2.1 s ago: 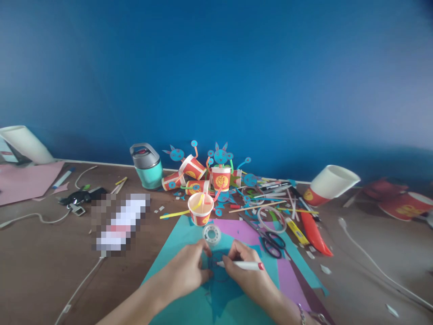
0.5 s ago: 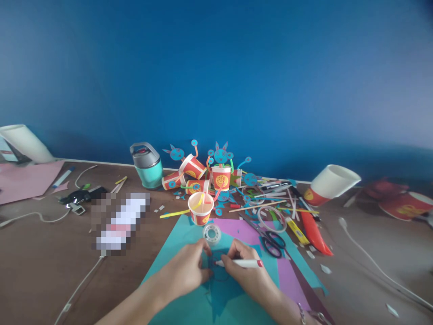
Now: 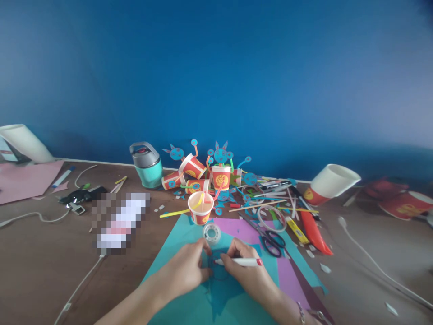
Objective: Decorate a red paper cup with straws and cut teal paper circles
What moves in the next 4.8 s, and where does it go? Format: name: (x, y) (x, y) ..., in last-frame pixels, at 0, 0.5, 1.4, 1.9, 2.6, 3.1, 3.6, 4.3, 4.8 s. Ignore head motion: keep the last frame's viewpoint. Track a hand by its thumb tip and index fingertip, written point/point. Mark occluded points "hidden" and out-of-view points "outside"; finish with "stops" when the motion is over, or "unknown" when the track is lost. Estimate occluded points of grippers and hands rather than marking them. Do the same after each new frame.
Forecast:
white marker with red end: (239, 262) (240, 263) (253, 257) (249, 266) stops
right hand: (222, 256)/(231, 263) (224, 256)/(232, 264) (235, 248)/(243, 258) (231, 257)/(239, 264) (230, 261)/(238, 267) (230, 262)/(238, 267) (229, 260)/(237, 267) (231, 261)/(239, 267) (232, 261)/(240, 267)

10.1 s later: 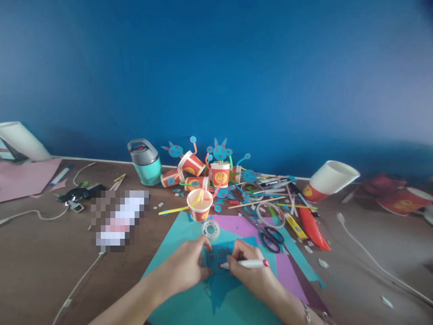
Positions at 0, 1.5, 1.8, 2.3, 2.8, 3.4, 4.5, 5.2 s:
white marker with red end: (245, 264) (248, 260) (248, 258) (251, 257) (251, 257) (252, 257) (239, 270) (252, 258)
right hand: (228, 258)/(236, 265) (230, 255)/(238, 262) (227, 250)/(237, 260) (232, 248)/(243, 258) (233, 250)/(243, 258) (234, 250)/(244, 259) (221, 265)/(230, 271) (233, 253)/(241, 261)

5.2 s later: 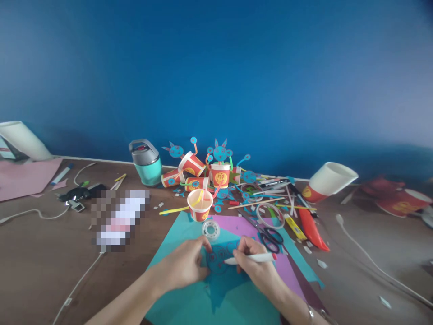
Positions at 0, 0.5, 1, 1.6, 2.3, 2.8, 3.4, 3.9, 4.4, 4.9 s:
white marker with red end: (252, 258) (251, 260) (246, 269) (256, 248) (252, 251) (245, 248) (245, 248) (247, 247) (241, 251) (241, 251)
left hand: (203, 273)/(210, 257) (203, 273)/(211, 256) (202, 274)/(211, 257) (203, 272)/(209, 260) (232, 304)/(235, 277) (226, 288)/(233, 272) (226, 282)/(232, 272) stops
right hand: (233, 252)/(241, 261) (235, 255)/(243, 262) (230, 262)/(238, 269) (238, 237)/(246, 251) (232, 240)/(239, 251) (229, 244)/(236, 250) (231, 243)/(237, 249) (234, 241)/(241, 249) (227, 247)/(232, 252) (226, 245)/(232, 251)

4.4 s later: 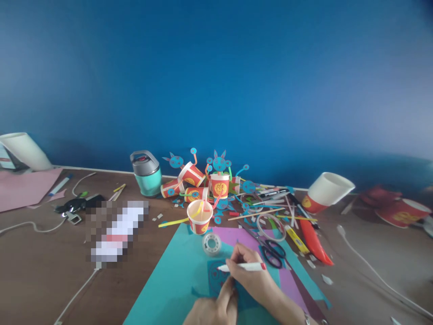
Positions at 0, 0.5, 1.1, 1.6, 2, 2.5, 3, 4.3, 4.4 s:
white marker with red end: (242, 266) (242, 266) (237, 266) (263, 251) (261, 258) (252, 263) stops
left hand: (229, 300)/(234, 290) (229, 302)/(233, 291) (228, 306)/(233, 292) (226, 308)/(236, 295) (221, 303)/(231, 291) (223, 300)/(233, 291) (226, 298)/(234, 290) (224, 305)/(235, 292) (224, 305)/(235, 291)
right hand: (228, 262)/(233, 268) (226, 260)/(233, 266) (223, 262)/(230, 268) (251, 235)/(256, 252) (242, 247)/(250, 259) (236, 254)/(245, 264) stops

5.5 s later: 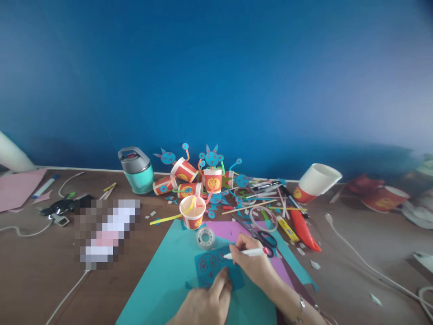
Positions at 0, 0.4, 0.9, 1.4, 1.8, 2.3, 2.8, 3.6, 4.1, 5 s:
right hand: (231, 246)/(240, 255) (230, 245)/(239, 254) (230, 245)/(238, 254) (230, 246)/(238, 254) (232, 242)/(241, 251) (228, 248)/(236, 256) (228, 247)/(237, 255) (239, 243)/(246, 252) stops

